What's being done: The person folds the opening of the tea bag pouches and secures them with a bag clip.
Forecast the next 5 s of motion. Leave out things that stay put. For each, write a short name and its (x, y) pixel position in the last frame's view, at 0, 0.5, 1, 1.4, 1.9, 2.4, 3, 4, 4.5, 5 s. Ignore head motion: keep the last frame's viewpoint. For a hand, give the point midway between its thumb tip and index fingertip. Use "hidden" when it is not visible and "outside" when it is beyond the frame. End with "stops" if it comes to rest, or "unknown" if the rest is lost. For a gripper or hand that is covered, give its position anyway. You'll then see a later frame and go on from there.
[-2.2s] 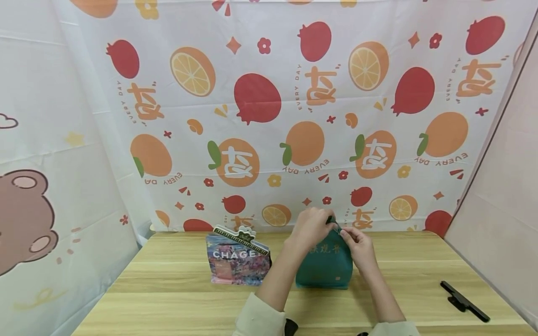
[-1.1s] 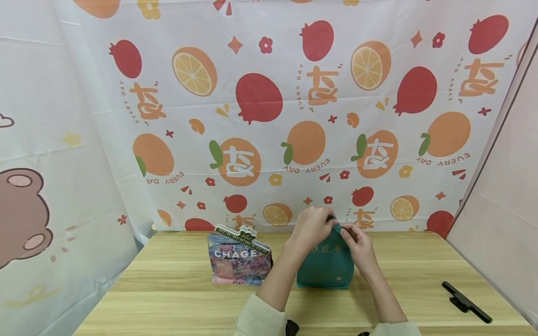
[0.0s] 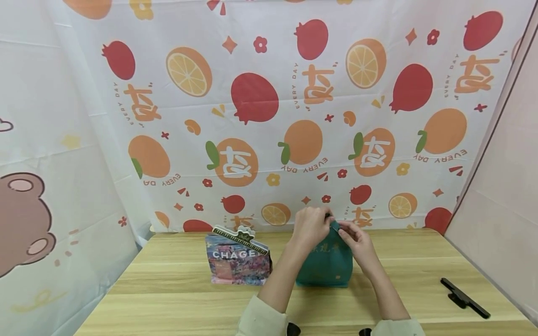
right hand: (324, 227) (323, 228) (324, 228) (324, 231) (324, 231) (324, 230) (325, 230) (332, 238) stops

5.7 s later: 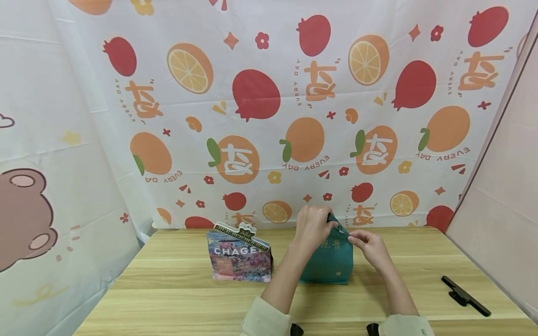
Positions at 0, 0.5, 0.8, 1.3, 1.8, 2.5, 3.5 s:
right hand: (335, 238) (329, 229) (328, 229) (328, 229) (328, 229) (337, 227) (363, 227)

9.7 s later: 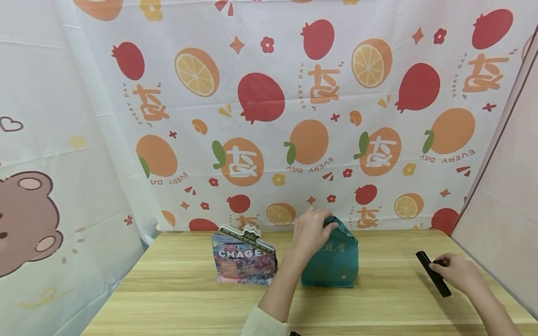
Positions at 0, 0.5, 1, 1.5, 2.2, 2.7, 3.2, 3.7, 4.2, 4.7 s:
black bag clip: hidden (427, 268) (416, 259) (402, 246) (387, 233) (375, 224) (369, 220) (363, 221) (355, 222) (351, 225)

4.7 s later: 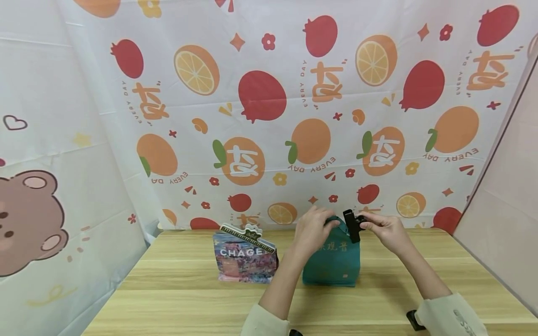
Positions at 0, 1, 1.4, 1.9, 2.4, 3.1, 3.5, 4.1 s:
left hand: (326, 222) (323, 220) (320, 222) (318, 220) (304, 224) (301, 246) (301, 246) (307, 247)
right hand: (348, 219) (342, 222) (341, 223) (339, 224) (345, 229) (336, 243) (337, 243) (345, 243)

